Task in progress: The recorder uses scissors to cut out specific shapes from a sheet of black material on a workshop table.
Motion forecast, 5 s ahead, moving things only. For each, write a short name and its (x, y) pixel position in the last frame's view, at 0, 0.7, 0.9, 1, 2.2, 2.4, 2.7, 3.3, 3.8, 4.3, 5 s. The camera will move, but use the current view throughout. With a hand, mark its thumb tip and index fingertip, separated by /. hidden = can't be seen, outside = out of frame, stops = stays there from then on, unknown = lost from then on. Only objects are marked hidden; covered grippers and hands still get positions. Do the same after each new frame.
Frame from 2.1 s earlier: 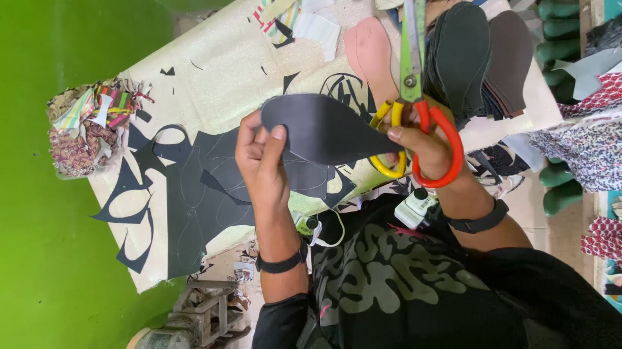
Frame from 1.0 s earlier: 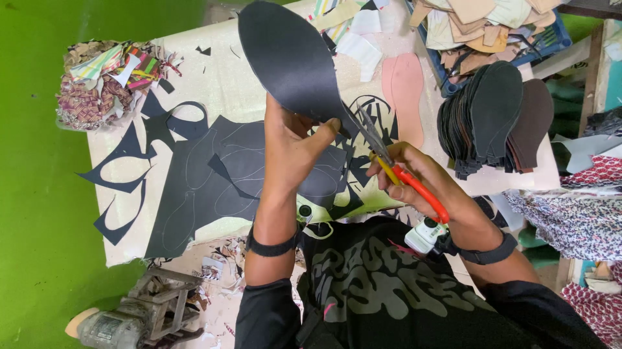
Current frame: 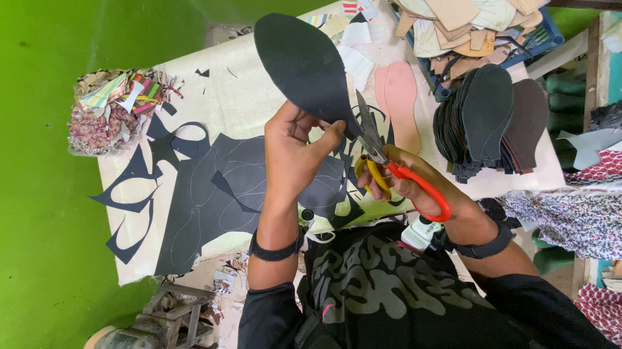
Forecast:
scissors with red and yellow handles: (383, 162) (382, 161) (381, 161) (381, 161) (380, 162) (380, 162) (380, 162) (381, 163) (376, 162) (374, 164) (364, 157)
black teardrop-shaped cutout: (304, 70) (300, 71) (297, 74) (298, 76) (307, 83) (308, 84) (309, 83) (305, 88) (301, 85) (298, 88) (264, 104)
left hand: (342, 125)/(334, 101) (339, 120)/(332, 96) (338, 122)/(331, 98) (339, 123)/(330, 99) (351, 129)/(329, 106) (351, 127)/(329, 114) (352, 128)/(334, 110) (347, 127)/(325, 108) (347, 127)/(323, 109) (342, 129)/(322, 116) (296, 140)/(278, 128)
right hand: (402, 183)/(364, 167) (394, 192)/(364, 161) (393, 195)/(364, 162) (391, 194)/(365, 162) (389, 192)/(367, 164) (386, 191)/(370, 164) (389, 187)/(373, 168) (397, 192)/(369, 163) (391, 195)/(364, 163) (381, 197)/(370, 173) (352, 182)/(368, 163)

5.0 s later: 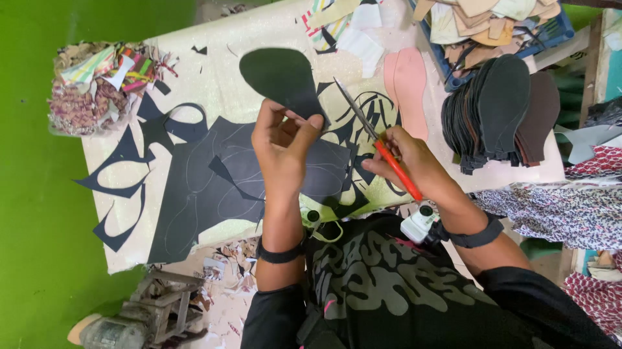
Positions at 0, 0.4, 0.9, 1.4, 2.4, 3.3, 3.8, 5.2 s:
scissors with red and yellow handles: (378, 142) (317, 168) (312, 185) (326, 192) (326, 192) (307, 184) (310, 181) (384, 195)
black teardrop-shaped cutout: (283, 80) (225, 147) (301, 164) (433, 185) (511, 126) hidden hidden hidden
large black sheet with traced outlines: (238, 174) (238, 174) (238, 174) (238, 174) (238, 174) (232, 181) (235, 176) (259, 177)
left hand: (315, 121)/(297, 107) (220, 170)/(221, 165) (278, 205)/(278, 199) (397, 238)/(396, 235) (291, 186)/(295, 183) (186, 231)/(180, 230) (186, 238)/(159, 234) (248, 223)/(241, 214)
right hand: (365, 168)/(380, 149) (325, 180)/(327, 162) (330, 178)/(326, 178) (423, 220)/(427, 200) (499, 185)/(503, 176) (331, 192)/(329, 173) (337, 191)/(340, 170) (393, 206)/(403, 199)

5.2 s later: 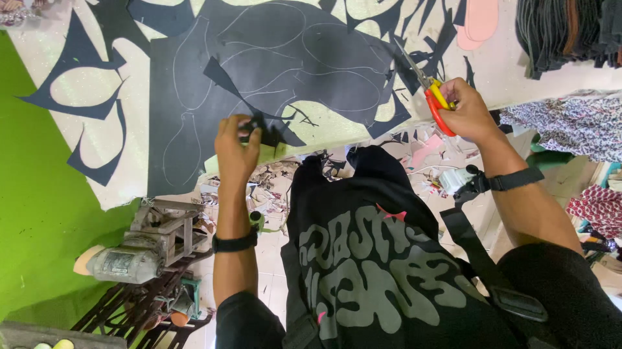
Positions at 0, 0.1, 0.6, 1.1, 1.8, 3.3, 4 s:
scissors with red and yellow handles: (429, 86) (435, 90) (467, 114) (476, 118) (478, 135) (445, 191) (417, 180)
large black sheet with traced outlines: (267, 70) (270, 69) (266, 80) (282, 73) (264, 93) (266, 102) (268, 99)
left hand: (257, 131)/(248, 119) (281, 123)/(273, 105) (251, 135)/(242, 131) (357, 111)/(353, 112) (360, 138)/(356, 133) (373, 150)/(370, 143) (378, 148)/(371, 139)
right hand: (429, 106)/(442, 98) (438, 113)/(447, 100) (469, 134)/(476, 120) (478, 136)/(484, 122) (480, 147)/(470, 135) (461, 192)/(440, 199) (422, 180)/(407, 187)

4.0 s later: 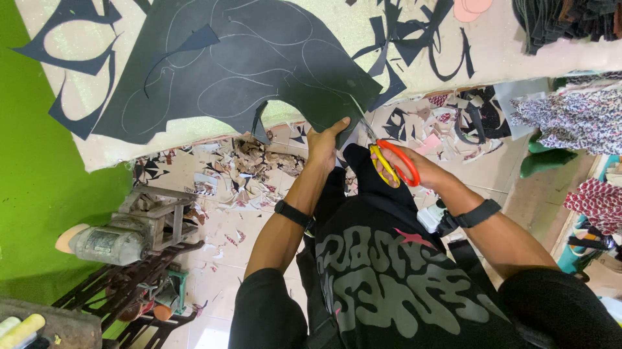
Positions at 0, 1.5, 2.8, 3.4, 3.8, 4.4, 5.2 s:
scissors with red and yellow handles: (375, 143) (372, 130) (375, 115) (374, 102) (379, 97) (377, 96) (375, 87)
left hand: (347, 121)/(341, 113) (351, 122)/(343, 113) (334, 104)/(334, 102) (337, 102)/(337, 98) (340, 103)/(339, 99) (332, 97)/(336, 97) (330, 88)/(334, 90)
right hand: (385, 149)/(372, 160) (374, 138)/(367, 151) (381, 118)/(379, 136) (379, 102)/(380, 122) (386, 97)/(385, 113) (384, 95)/(384, 113) (380, 86)/(386, 108)

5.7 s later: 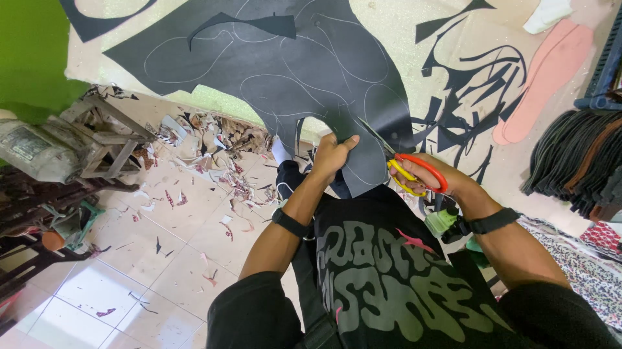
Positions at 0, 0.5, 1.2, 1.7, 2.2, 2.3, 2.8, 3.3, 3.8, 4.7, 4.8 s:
scissors with red and yellow handles: (395, 157) (392, 154) (392, 152) (390, 149) (387, 150) (386, 148) (387, 146) (385, 146) (377, 149) (372, 155) (371, 154)
left hand: (356, 138)/(358, 135) (358, 137)/(358, 137) (357, 140)/(359, 139) (358, 138)/(361, 138) (358, 140)/(362, 140) (358, 139)/(363, 139) (359, 140)/(364, 140) (359, 138)/(365, 141) (352, 136)/(358, 141) (344, 135)/(347, 143) (345, 135)/(347, 144)
right hand: (403, 160)/(393, 178) (401, 155)/(392, 173) (397, 157)/(392, 174) (396, 153)/(392, 173) (397, 154)/(394, 178) (395, 152)/(395, 174) (385, 151)/(380, 170) (386, 147)/(370, 168) (362, 145)/(365, 172) (349, 149)/(348, 167) (350, 147)/(344, 166)

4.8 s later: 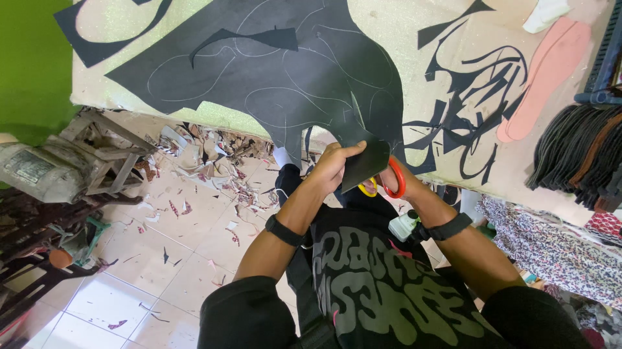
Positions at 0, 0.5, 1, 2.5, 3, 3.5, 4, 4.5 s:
scissors with red and yellow handles: (391, 161) (384, 157) (388, 157) (402, 139) (413, 127) (412, 106) (410, 103) (403, 108)
large black sheet with traced outlines: (286, 70) (283, 71) (284, 73) (302, 77) (310, 77) (309, 69) (308, 65) (308, 70)
left hand: (362, 143)/(364, 151) (361, 143)/(365, 153) (362, 145)/(367, 153) (373, 137)/(377, 139) (378, 134)/(381, 135) (377, 131)/(379, 131) (376, 130)/(377, 129) (372, 132)/(375, 137)
right hand: (370, 156)/(363, 175) (369, 152)/(365, 170) (367, 153)/(365, 173) (406, 139)/(417, 161) (425, 124)/(420, 146) (425, 106)/(427, 121) (422, 106)/(425, 118) (414, 113)/(416, 124)

